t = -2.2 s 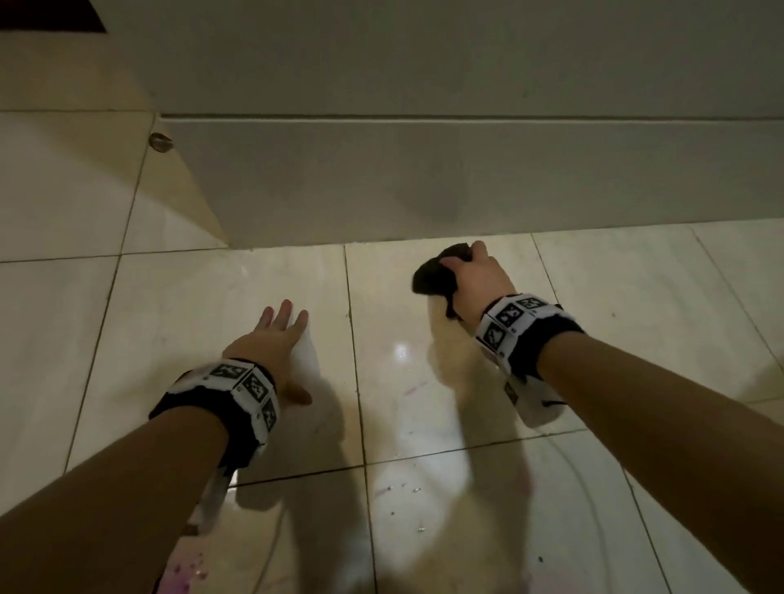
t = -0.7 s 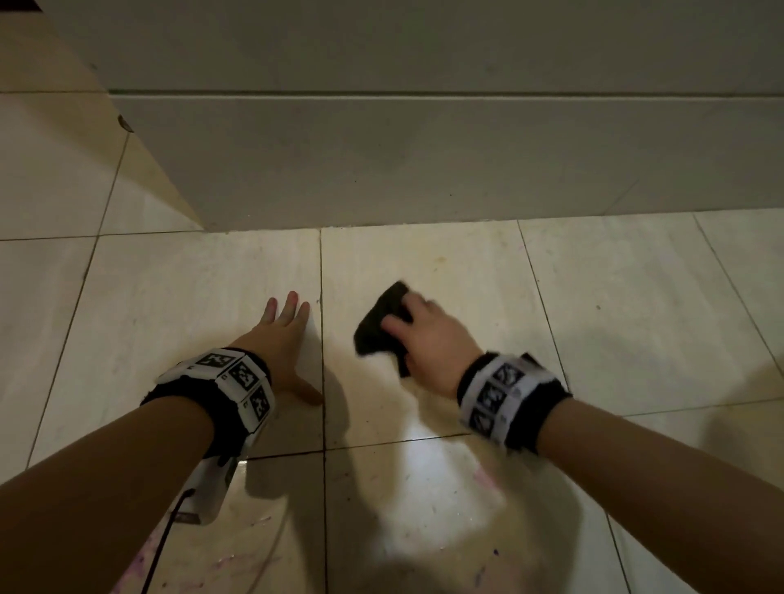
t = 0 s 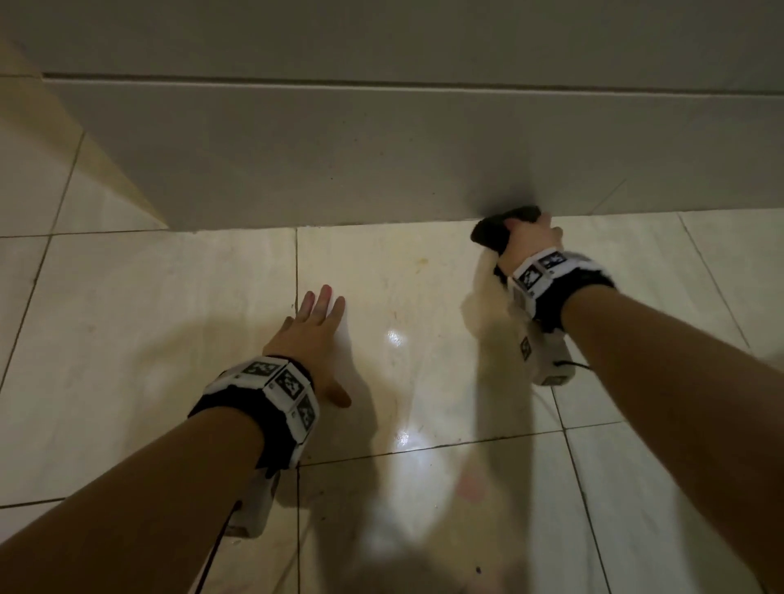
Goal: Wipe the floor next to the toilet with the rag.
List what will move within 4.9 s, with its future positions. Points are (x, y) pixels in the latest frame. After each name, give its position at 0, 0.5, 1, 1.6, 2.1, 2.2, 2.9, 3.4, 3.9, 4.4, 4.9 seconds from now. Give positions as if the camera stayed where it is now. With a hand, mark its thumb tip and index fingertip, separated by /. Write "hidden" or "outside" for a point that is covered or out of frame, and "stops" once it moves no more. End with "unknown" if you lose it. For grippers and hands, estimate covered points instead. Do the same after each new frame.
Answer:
dark rag: (503, 229) (438, 310) (373, 428) (412, 432) (515, 413) (485, 430) (572, 232) (532, 257) (598, 231) (645, 255) (664, 277)
left hand: (349, 401)/(340, 294) (349, 408)/(337, 304) (325, 437)/(335, 320) (323, 454)/(328, 335) (335, 436)/(328, 337) (344, 417)/(331, 340) (463, 346)/(442, 259) (479, 330)/(461, 244) (480, 332)/(460, 245) (479, 330)/(461, 244) (479, 344)/(463, 260)
right hand: (508, 242)/(509, 230) (453, 328)/(435, 292) (410, 522)/(376, 464) (435, 480)/(411, 434) (525, 458)/(514, 402) (502, 471)/(484, 416) (585, 227)/(580, 215) (549, 269)/(534, 238) (594, 248)/(582, 222) (645, 270)/(645, 247) (668, 288)/(663, 263)

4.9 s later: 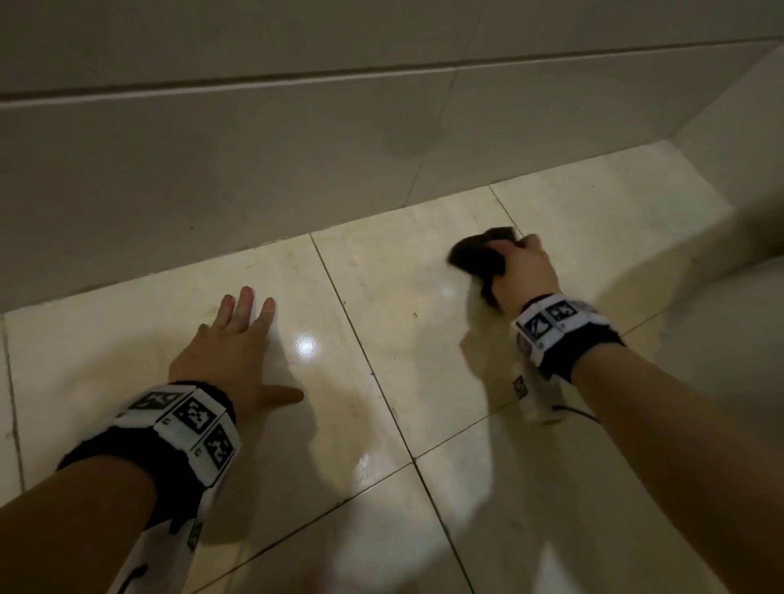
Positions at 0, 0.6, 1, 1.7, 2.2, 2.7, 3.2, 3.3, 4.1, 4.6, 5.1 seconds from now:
dark rag: (483, 256) (468, 299) (394, 407) (467, 410) (403, 336) (318, 336) (201, 550) (208, 380) (275, 520) (415, 537) (548, 395)
left hand: (306, 388)/(269, 292) (300, 441)/(271, 329) (311, 449)/(282, 334) (350, 517)/(358, 387) (288, 521)/(214, 400) (184, 561)/(112, 433) outside/(44, 449) outside/(44, 451) (173, 538)/(138, 422) (368, 560)/(358, 433) (369, 559)/(360, 431)
right hand: (488, 267)/(480, 241) (485, 324)/(466, 290) (414, 434)/(390, 399) (477, 455)/(466, 419) (407, 364)/(399, 313) (342, 362)/(319, 312) (240, 557)/(197, 553) (237, 400)/(200, 367) (304, 557)/(264, 522) (441, 578)/(401, 526) (554, 424)/(541, 377)

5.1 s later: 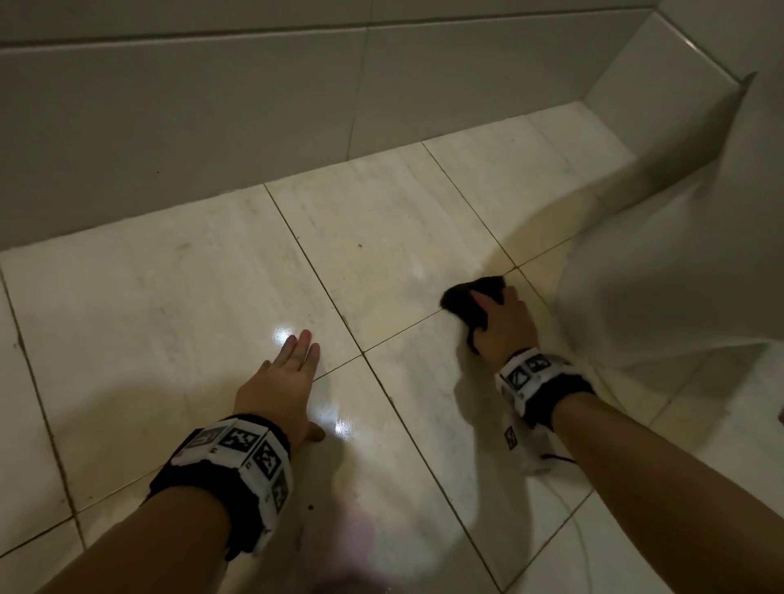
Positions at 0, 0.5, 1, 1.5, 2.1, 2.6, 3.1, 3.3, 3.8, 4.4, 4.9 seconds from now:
dark rag: (473, 303) (486, 302) (416, 403) (465, 376) (547, 354) (504, 380) (481, 428) (476, 442) (614, 430) (502, 494) (513, 551)
left hand: (329, 426)/(316, 334) (328, 427)/(317, 335) (329, 425)/(317, 334) (330, 425)/(316, 338) (329, 426)/(315, 339) (326, 426)/(313, 342) (325, 426)/(313, 343) (323, 428)/(311, 346) (323, 428)/(311, 348) (249, 472)/(273, 382) outside/(174, 431)
right hand: (478, 324)/(468, 290) (491, 307)/(492, 289) (431, 435)/(413, 401) (470, 399)/(459, 374) (541, 382)/(552, 343) (505, 397)/(497, 378) (488, 451)/(478, 407) (494, 466)/(477, 421) (599, 454)/(608, 414) (496, 536)/(500, 481) outside/(511, 521)

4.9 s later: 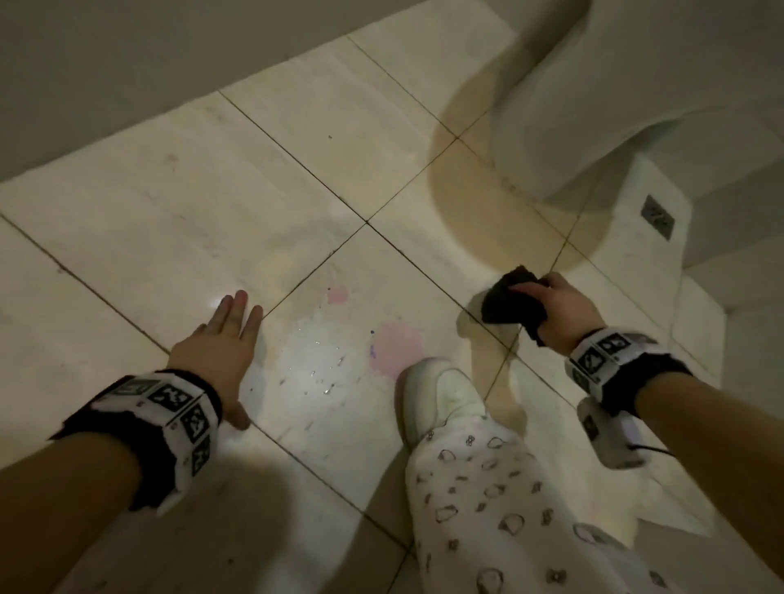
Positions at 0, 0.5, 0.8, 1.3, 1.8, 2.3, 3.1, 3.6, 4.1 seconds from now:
dark rag: (514, 301) (375, 264) (265, 276) (252, 371) (187, 393) (287, 284) (305, 349) (370, 248) (339, 385)
left hand: (249, 427)/(249, 301) (248, 423)/(216, 307) (237, 416)/(166, 336) (206, 476)/(155, 370) (204, 469)/(84, 386) (219, 484)/(158, 368) (213, 486)/(156, 364) (243, 490)/(192, 371) (239, 488)/(193, 377)
right hand: (528, 322)/(508, 288) (399, 279)/(367, 243) (287, 292)/(253, 254) (289, 393)/(244, 379) (205, 405)/(148, 392) (302, 306)/(280, 278) (327, 363)/(301, 342) (382, 257)/(364, 234) (359, 396)/(335, 385)

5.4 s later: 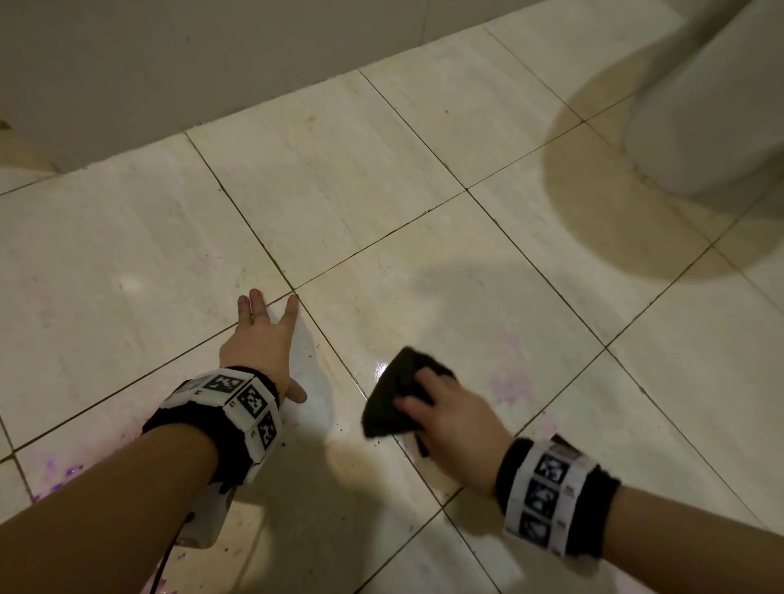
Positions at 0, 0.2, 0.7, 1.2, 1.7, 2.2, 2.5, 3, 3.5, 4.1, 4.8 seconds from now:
dark rag: (402, 394) (452, 332) (425, 388) (565, 279) (419, 420) (513, 356) (397, 449) (294, 267) (286, 383) (285, 327) (242, 355)
left hand: (302, 395)/(289, 291) (301, 395)/(288, 294) (302, 394)/(288, 291) (301, 393)/(288, 292) (298, 394)/(287, 291) (303, 393)/(288, 293) (304, 392)/(286, 293) (214, 423)/(191, 323) (197, 441)/(194, 328) (81, 500)/(61, 371) (62, 574)/(58, 411)
right hand: (427, 454)/(405, 415) (459, 358)/(446, 332) (442, 442)/(429, 400) (572, 310)/(569, 275) (438, 447)/(418, 409) (521, 388)/(515, 351) (412, 500)/(385, 447) (317, 291)/(310, 240) (306, 391)/(276, 363) (311, 343)/(279, 303) (266, 370)/(246, 329)

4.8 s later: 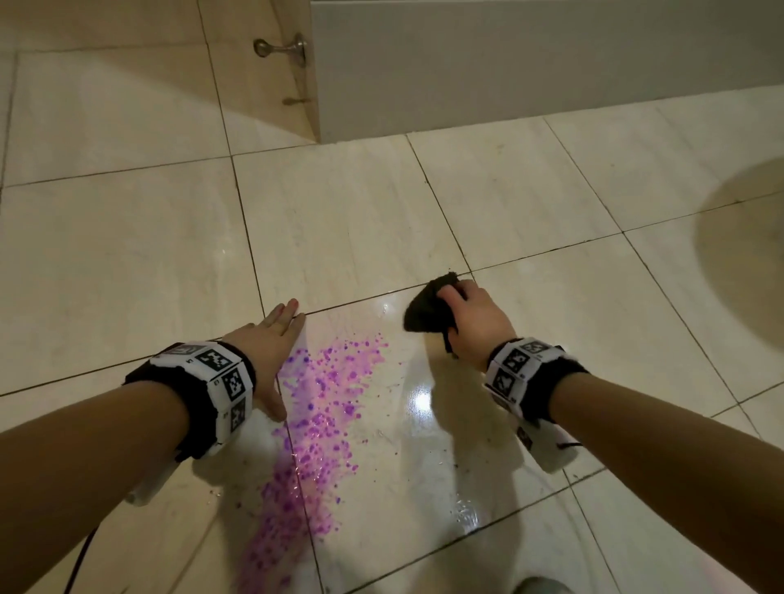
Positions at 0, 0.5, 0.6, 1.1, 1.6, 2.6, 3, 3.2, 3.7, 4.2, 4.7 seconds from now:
dark rag: (432, 307) (425, 387) (473, 339) (420, 463) (500, 444) (340, 442) (345, 303) (305, 373) (287, 317) (320, 334) (310, 367)
left hand: (286, 420)/(300, 306) (259, 437)/(292, 317) (263, 436)/(293, 317) (273, 438)/(292, 319) (272, 437)/(292, 318) (239, 435)/(243, 320) (240, 436)/(241, 317) (241, 433)/(217, 322) (241, 428)/(217, 322) (309, 336)/(335, 294) (305, 371)/(315, 330)
right hand: (451, 324)/(440, 289) (444, 410)/(425, 382) (491, 363)/(478, 328) (437, 482)/(420, 440) (511, 472)/(509, 423) (373, 506)/(338, 456) (362, 326)/(343, 286) (329, 400)/(297, 367) (312, 340)/(281, 288) (385, 346)/(374, 307) (399, 342)/(388, 312)

